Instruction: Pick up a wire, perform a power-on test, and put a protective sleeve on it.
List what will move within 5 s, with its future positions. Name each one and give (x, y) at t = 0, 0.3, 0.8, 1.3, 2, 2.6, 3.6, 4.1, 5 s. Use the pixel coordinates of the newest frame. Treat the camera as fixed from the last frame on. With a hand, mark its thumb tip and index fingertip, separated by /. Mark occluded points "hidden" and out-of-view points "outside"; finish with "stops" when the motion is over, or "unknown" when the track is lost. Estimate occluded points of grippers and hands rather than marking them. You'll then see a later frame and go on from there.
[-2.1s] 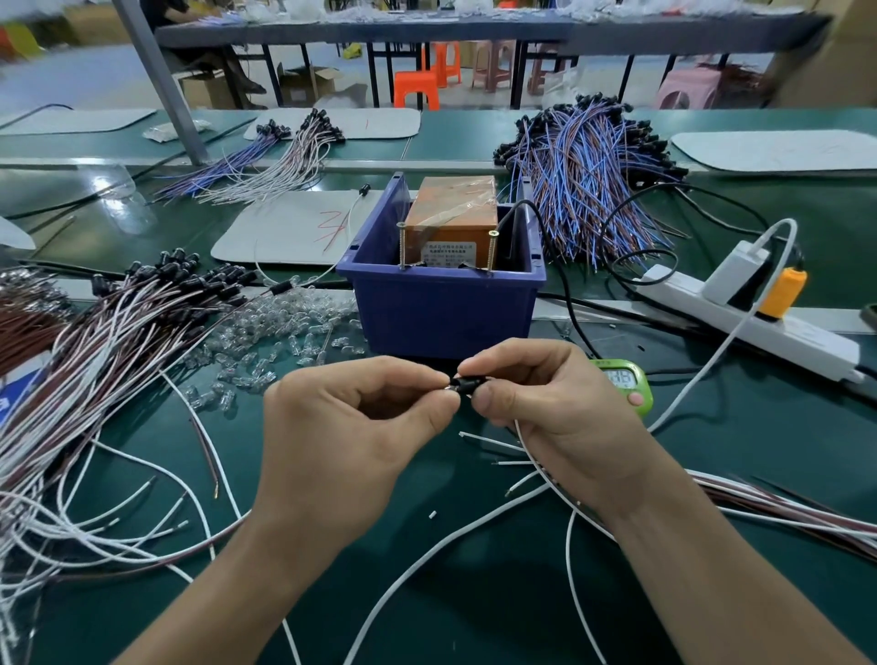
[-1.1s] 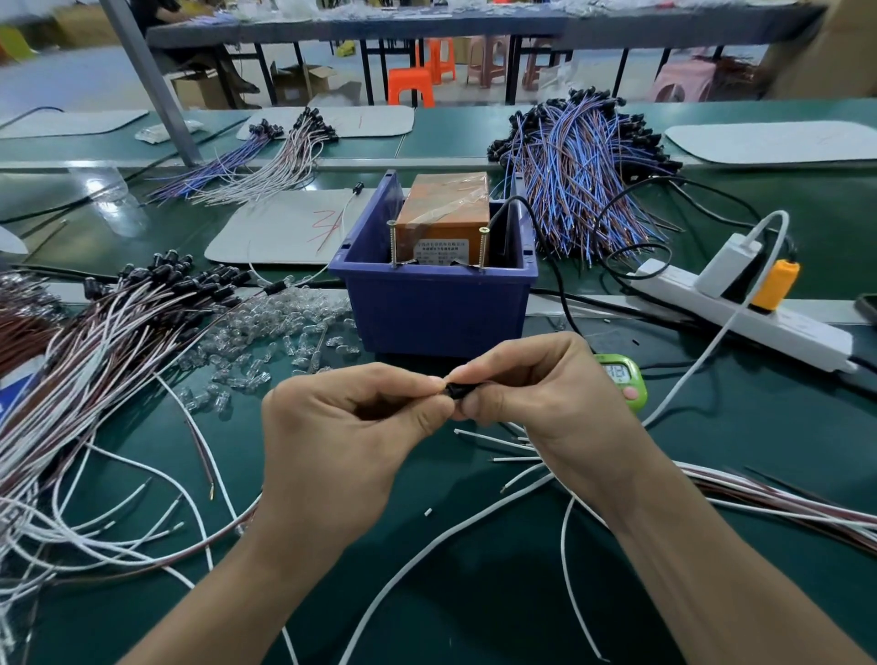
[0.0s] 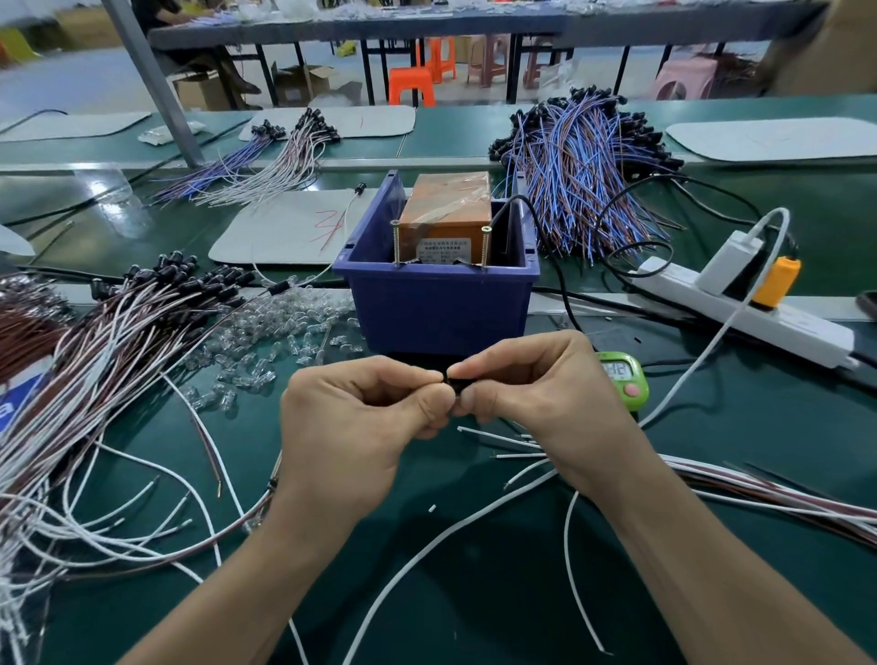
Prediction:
white and brown wire with black socket: (456, 385) (458, 386) (462, 389) (459, 395) (462, 379) (453, 383) (451, 404) (448, 396) (448, 387)
small clear bulb: hidden hidden (447, 389) (444, 385) (439, 379) (439, 385) (436, 406) (433, 393) (430, 382)
left hand: (455, 391)/(446, 374) (454, 392)/(448, 377) (452, 396)/(455, 373) (455, 406)/(452, 386) (447, 399)/(439, 357) (437, 395)/(443, 361) (455, 424)/(436, 396) (433, 404)/(430, 380) (433, 388)/(429, 362)
right hand: (454, 401)/(451, 375) (457, 402)/(452, 377) (461, 403)/(453, 372) (460, 410)/(452, 382) (472, 374)/(450, 368) (462, 377)/(441, 372) (456, 402)/(441, 394) (453, 400)/(444, 387) (451, 397)/(452, 377)

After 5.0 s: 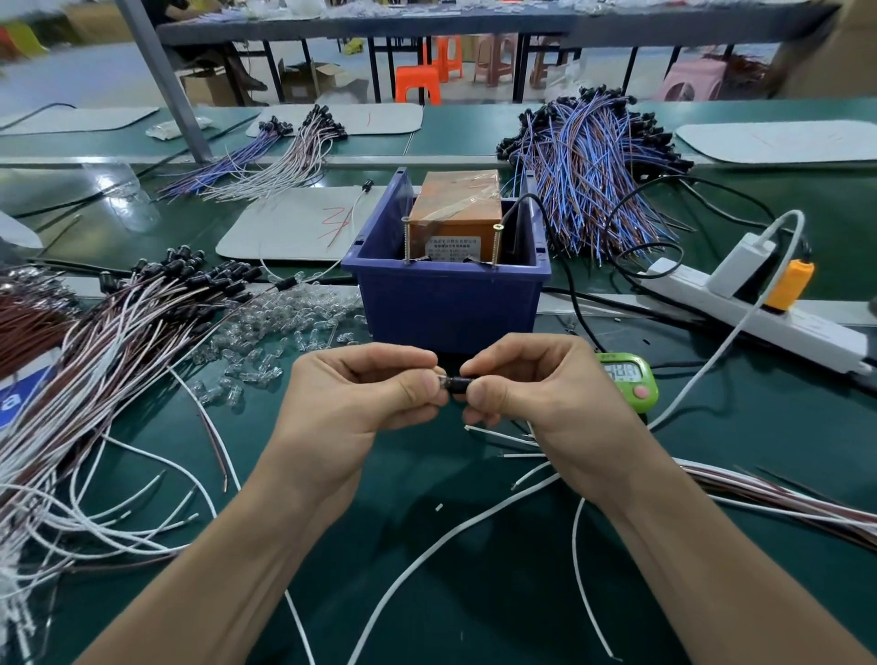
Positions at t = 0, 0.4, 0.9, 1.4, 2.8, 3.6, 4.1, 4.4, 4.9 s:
white and brown wire with black socket: (458, 385) (461, 379) (469, 383) (501, 371) (464, 387) (460, 389) (463, 385) (460, 390) (457, 410)
small clear bulb: (440, 380) (434, 368) (428, 351) (457, 366) (453, 385) hidden hidden hidden hidden
left hand: (444, 386)/(439, 359) (430, 373)/(427, 351) (426, 357)/(425, 341) (445, 358)/(452, 353) (451, 384)/(458, 366) (453, 390)/(465, 369) (453, 382)/(449, 359) (454, 390)/(457, 351) (472, 430)/(447, 405)
right hand: (461, 395)/(462, 375) (459, 406)/(459, 371) (461, 405)/(464, 373) (502, 398)/(517, 361) (460, 406)/(477, 393) (470, 397)/(467, 388) (460, 395)/(462, 373) (461, 395)/(459, 377) (453, 418)/(453, 396)

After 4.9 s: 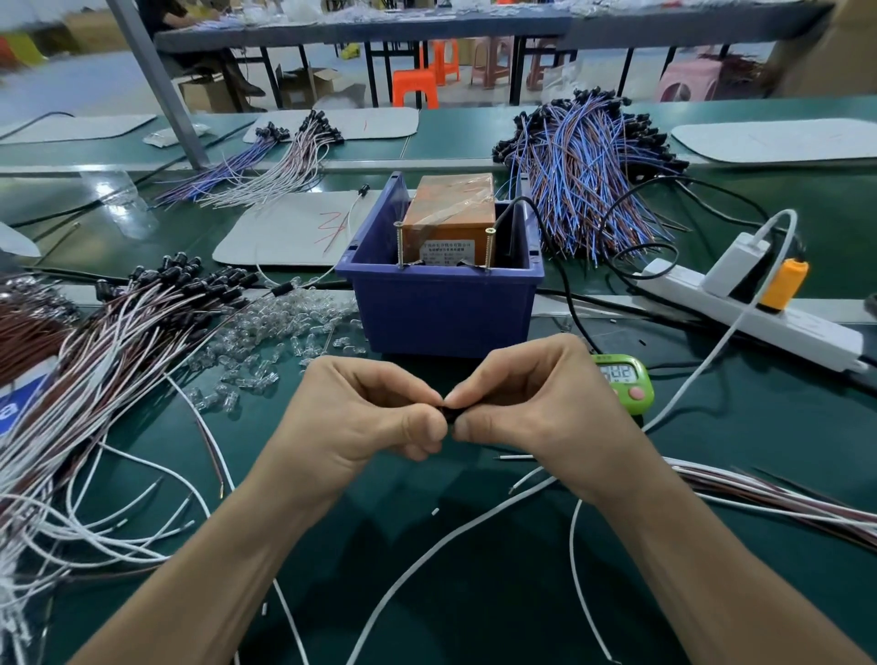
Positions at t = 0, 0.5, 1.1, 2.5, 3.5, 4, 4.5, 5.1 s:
white and brown wire with black socket: (451, 414) (443, 414) (511, 375) (503, 454) (530, 372) (502, 320) (511, 341) (510, 348)
left hand: (465, 434)/(441, 409) (457, 430)/(437, 411) (344, 361)/(347, 357) (318, 337)/(345, 384) (330, 287)/(350, 327) (387, 298)/(408, 338) (386, 298)/(384, 356) (389, 295)/(384, 353)
right hand: (448, 423)/(447, 400) (438, 431)/(436, 405) (580, 392)/(563, 405) (545, 493)/(522, 499) (579, 337)/(574, 323) (541, 264)/(540, 270) (527, 256)/(519, 268) (525, 262)/(520, 271)

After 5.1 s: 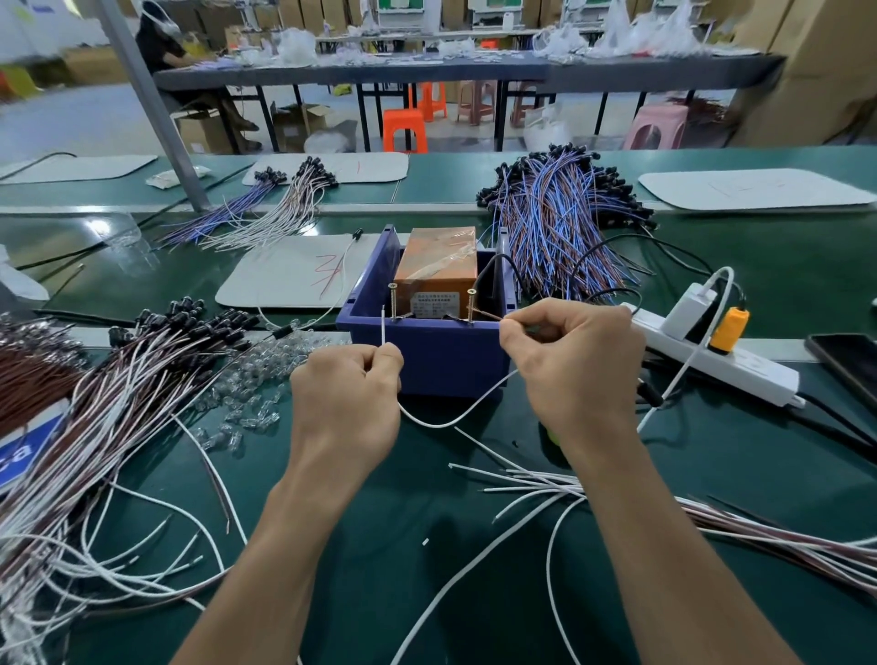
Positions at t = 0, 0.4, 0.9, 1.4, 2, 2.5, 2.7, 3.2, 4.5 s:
white and brown wire with black socket: (491, 392) (485, 386) (461, 395) (468, 402) (471, 415) (497, 445) (489, 431) (484, 434) (493, 521)
left hand: (384, 346)/(379, 398) (375, 346)/(365, 396) (446, 364)/(459, 352) (420, 350)/(427, 348) (444, 365)/(448, 366) (377, 345)/(392, 365) (366, 344)/(383, 366) (376, 337)/(392, 345) (453, 329)/(478, 347)
right hand: (502, 318)/(498, 325) (497, 320)/(494, 328) (465, 360)/(467, 364) (484, 357)/(486, 365) (476, 366)/(478, 373) (506, 337)/(512, 351) (497, 319)/(499, 326) (495, 321)/(494, 329) (492, 425)/(471, 432)

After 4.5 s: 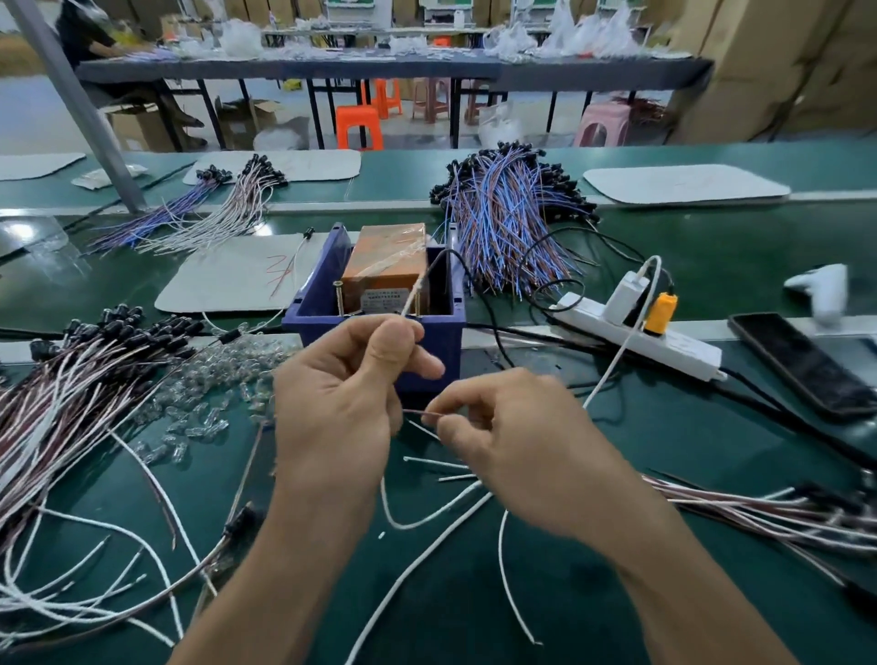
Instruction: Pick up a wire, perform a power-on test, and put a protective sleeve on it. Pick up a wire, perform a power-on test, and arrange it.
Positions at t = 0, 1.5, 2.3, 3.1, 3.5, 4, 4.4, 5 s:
white and brown wire with black socket: (445, 507) (657, 495) hidden hidden hidden hidden hidden hidden
white and brown wire with black socket: hidden hidden hidden hidden (90, 418) (119, 419) (282, 456) (388, 460)
left hand: (397, 323)/(423, 339) (657, 526)/(685, 483) (351, 439)/(359, 430) (89, 413)/(93, 418) (58, 442)/(50, 423) (24, 457)/outside (70, 463)/(61, 437) (424, 487)/(428, 444)
right hand: (445, 416)/(425, 424) (692, 532)/(635, 501) (390, 449)/(353, 454) (148, 397)/(125, 404) (115, 363)/(96, 378) (257, 399)/(226, 417) (482, 461)/(468, 452) (509, 449)/(489, 444)

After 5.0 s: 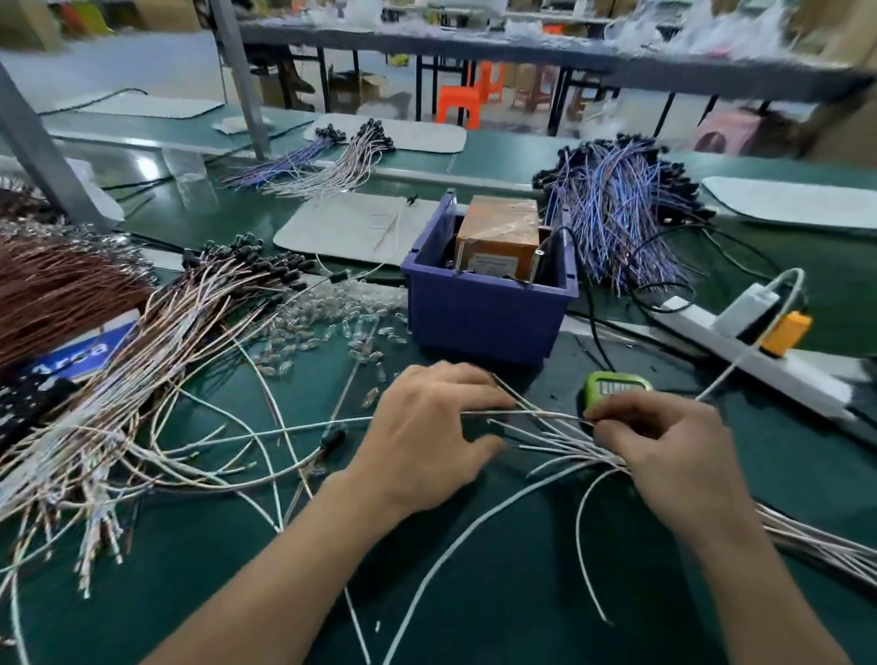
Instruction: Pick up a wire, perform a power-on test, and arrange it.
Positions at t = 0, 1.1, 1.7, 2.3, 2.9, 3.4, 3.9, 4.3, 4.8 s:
white and brown wire with black socket: (473, 413) (448, 432) (476, 418) (514, 360) (521, 360) (523, 444) (562, 510) (535, 401) (542, 359)
left hand: (505, 445)/(514, 407) (430, 409)/(455, 397) (457, 415)/(455, 420) (416, 362)/(419, 355) (432, 343)/(429, 325) (436, 301)/(452, 324) (542, 347)/(549, 357) (525, 338)/(517, 355) (462, 328)/(469, 315)
right hand: (595, 429)/(580, 418) (474, 417)/(470, 426) (493, 398)/(490, 391) (598, 367)/(595, 381) (573, 379)/(572, 397) (638, 332)/(590, 333) (521, 380)/(523, 342) (527, 368)/(517, 366) (548, 363)/(547, 374)

